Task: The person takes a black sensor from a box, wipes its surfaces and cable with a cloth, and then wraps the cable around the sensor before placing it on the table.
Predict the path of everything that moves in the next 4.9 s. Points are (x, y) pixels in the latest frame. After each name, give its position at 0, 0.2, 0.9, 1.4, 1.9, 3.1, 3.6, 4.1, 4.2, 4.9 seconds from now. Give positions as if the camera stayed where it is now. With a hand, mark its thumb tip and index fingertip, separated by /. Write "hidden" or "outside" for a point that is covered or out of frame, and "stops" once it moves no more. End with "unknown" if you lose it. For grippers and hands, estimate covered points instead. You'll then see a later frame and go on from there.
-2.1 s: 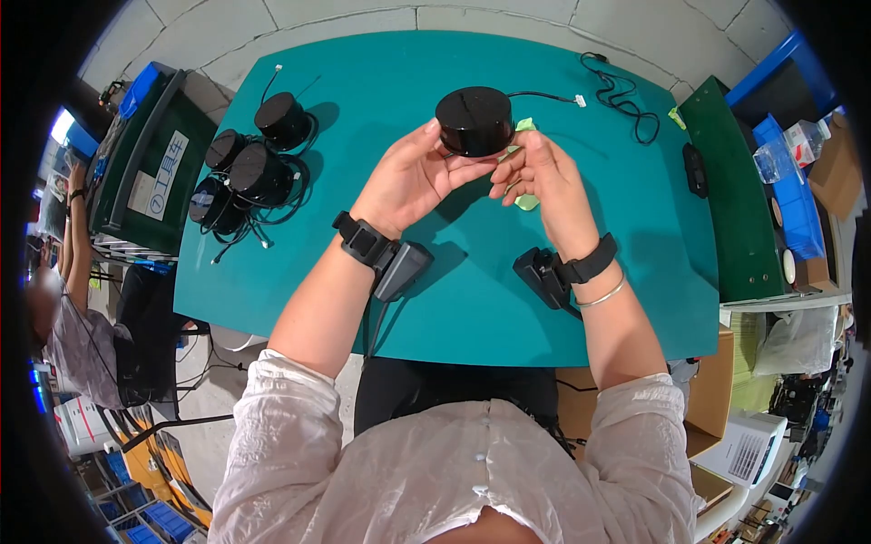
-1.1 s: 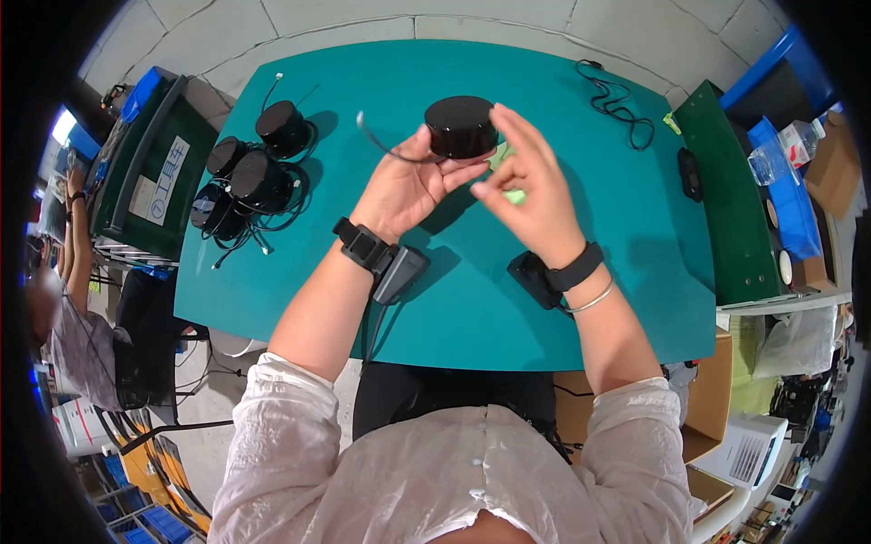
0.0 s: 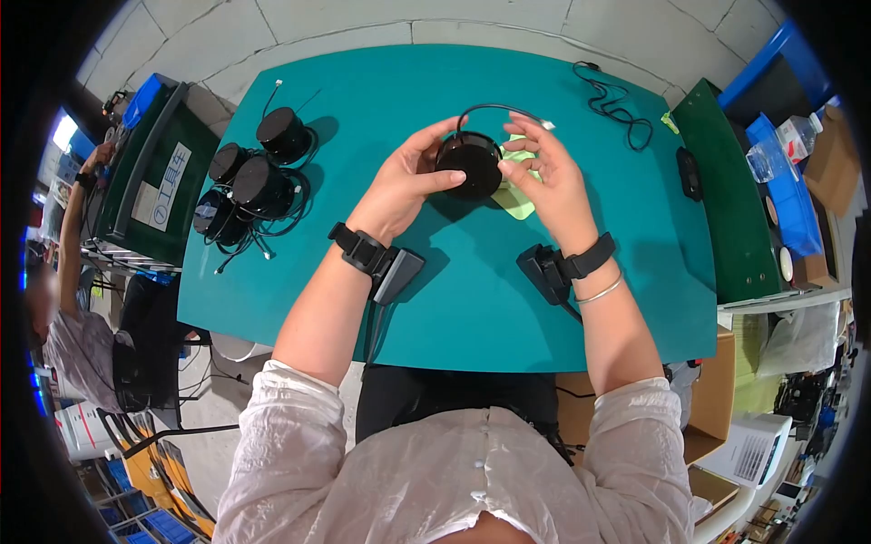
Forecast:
black round sensor with cable: (468, 166) (473, 185) (448, 176) (472, 149) (489, 159) (334, 139) stops
left hand: (463, 174)/(462, 128) (460, 166)/(470, 146) (426, 121)/(455, 158) (466, 169)/(463, 121) (476, 180)/(479, 143) (326, 118)/(323, 124) (323, 139)/(312, 131) (588, 259)/(579, 231) (611, 303)/(602, 276) (597, 320)/(581, 289)
right hand: (498, 168)/(509, 123) (521, 154)/(516, 123) (512, 160)/(504, 144) (490, 166)/(493, 136) (505, 159)/(493, 151) (550, 145)/(538, 135) (726, 312)/(718, 294) (659, 419)/(658, 419) (649, 417)/(651, 416) (647, 378)/(664, 371)

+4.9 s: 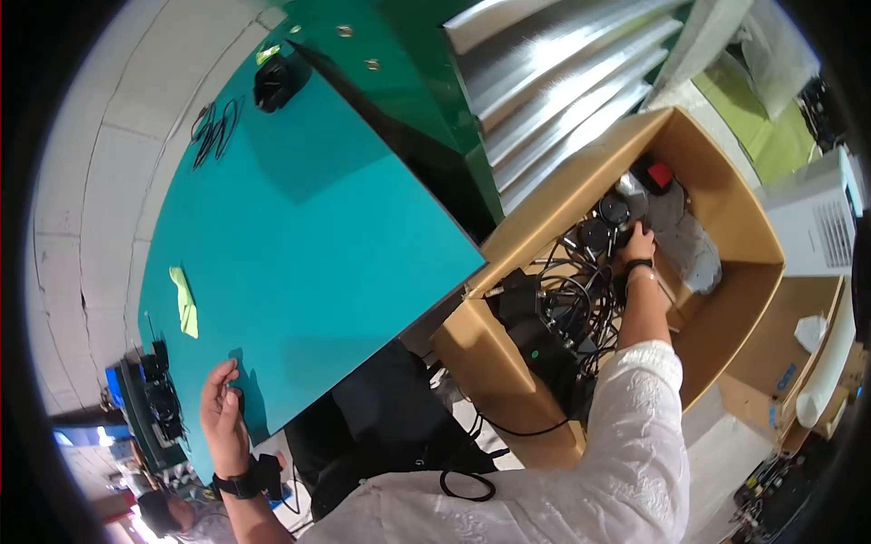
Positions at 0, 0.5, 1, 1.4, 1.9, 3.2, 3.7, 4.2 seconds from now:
black round sensor with cable: (627, 238) (681, 275) (105, 494) (135, 381) (131, 375) (147, 389) (148, 405) (149, 422)
light green cloth: (184, 302) (184, 302) (184, 302) (184, 302) (184, 302) (150, 371) (152, 391) (158, 392)
left hand: (230, 392)/(227, 364) (227, 402)/(225, 373) (143, 419)/(150, 403) (141, 343)/(150, 329) (142, 350)/(146, 331) (144, 354)/(149, 335) (146, 359)/(154, 348) (151, 375)/(158, 364)
right hand: (619, 250)/(637, 224) (681, 273)/(692, 240) (140, 452)/(83, 423) (166, 367)/(131, 349) (164, 363)/(135, 331) (151, 383)/(143, 364) (161, 412)/(137, 382) (160, 406)/(139, 385)

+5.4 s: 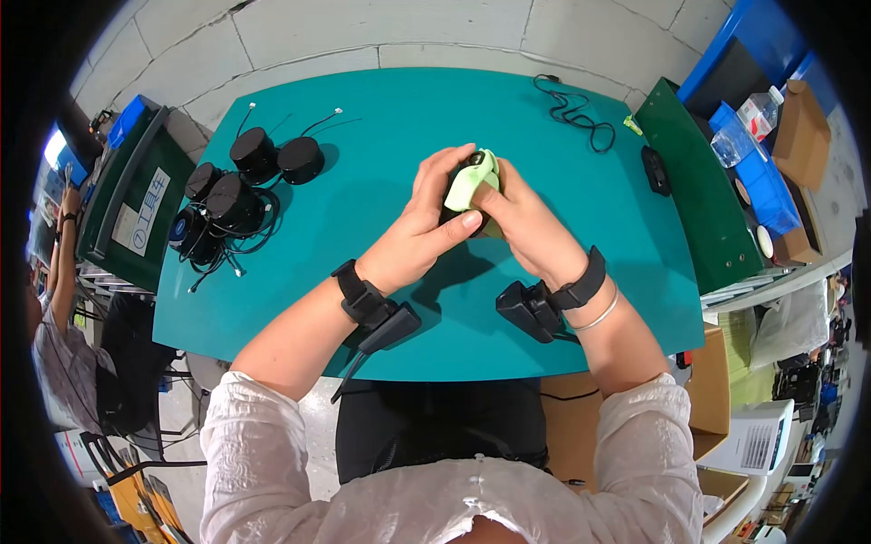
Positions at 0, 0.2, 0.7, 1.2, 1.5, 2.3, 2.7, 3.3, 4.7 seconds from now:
black round sensor with cable: (467, 188) (482, 165) (449, 186) (425, 174) (429, 188) (437, 174) (416, 171) (410, 193) (462, 170)
light green cloth: (475, 186) (482, 173) (451, 207) (479, 187) (531, 137) (468, 185) (487, 164) (431, 158) (528, 167)
left hand: (478, 215)/(471, 148) (465, 198)/(458, 134) (436, 179)/(455, 153) (396, 158)/(434, 144) (404, 152)/(460, 156) (421, 175)/(436, 137) (438, 175)/(422, 130) (390, 149)/(452, 169) (455, 200)/(450, 134)
right hand: (465, 183)/(468, 163) (459, 188)/(485, 140) (454, 207)/(461, 160) (484, 171)/(472, 189) (543, 142)/(542, 129) (481, 200)/(481, 169) (497, 172)/(487, 137) (441, 219)/(419, 175) (462, 215)/(473, 137)

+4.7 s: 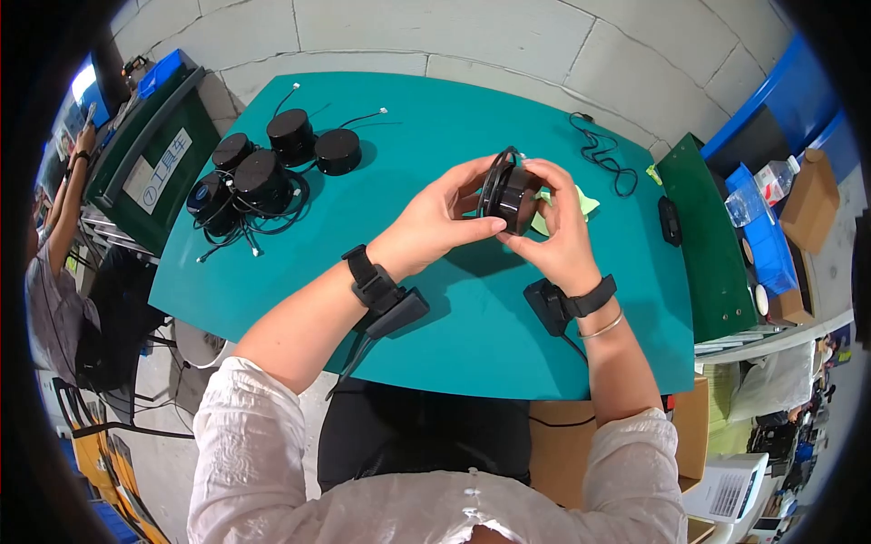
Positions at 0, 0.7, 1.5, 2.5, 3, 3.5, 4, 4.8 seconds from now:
black round sensor with cable: (510, 196) (503, 197) (505, 198) (481, 191) (508, 188) (506, 193) (505, 189) (497, 205)
left hand: (502, 223)/(504, 159) (477, 197)/(502, 185) (491, 204)/(480, 138) (476, 213)/(489, 173) (491, 213)/(494, 166) (493, 220)/(497, 173) (492, 217)/(494, 168) (490, 206)/(489, 173)
right hand: (500, 237)/(526, 166) (503, 240)/(542, 152) (508, 220)/(518, 186) (523, 217)/(539, 179) (518, 217)/(522, 181) (512, 223)/(516, 184) (517, 218)/(529, 177) (508, 226)/(525, 188)

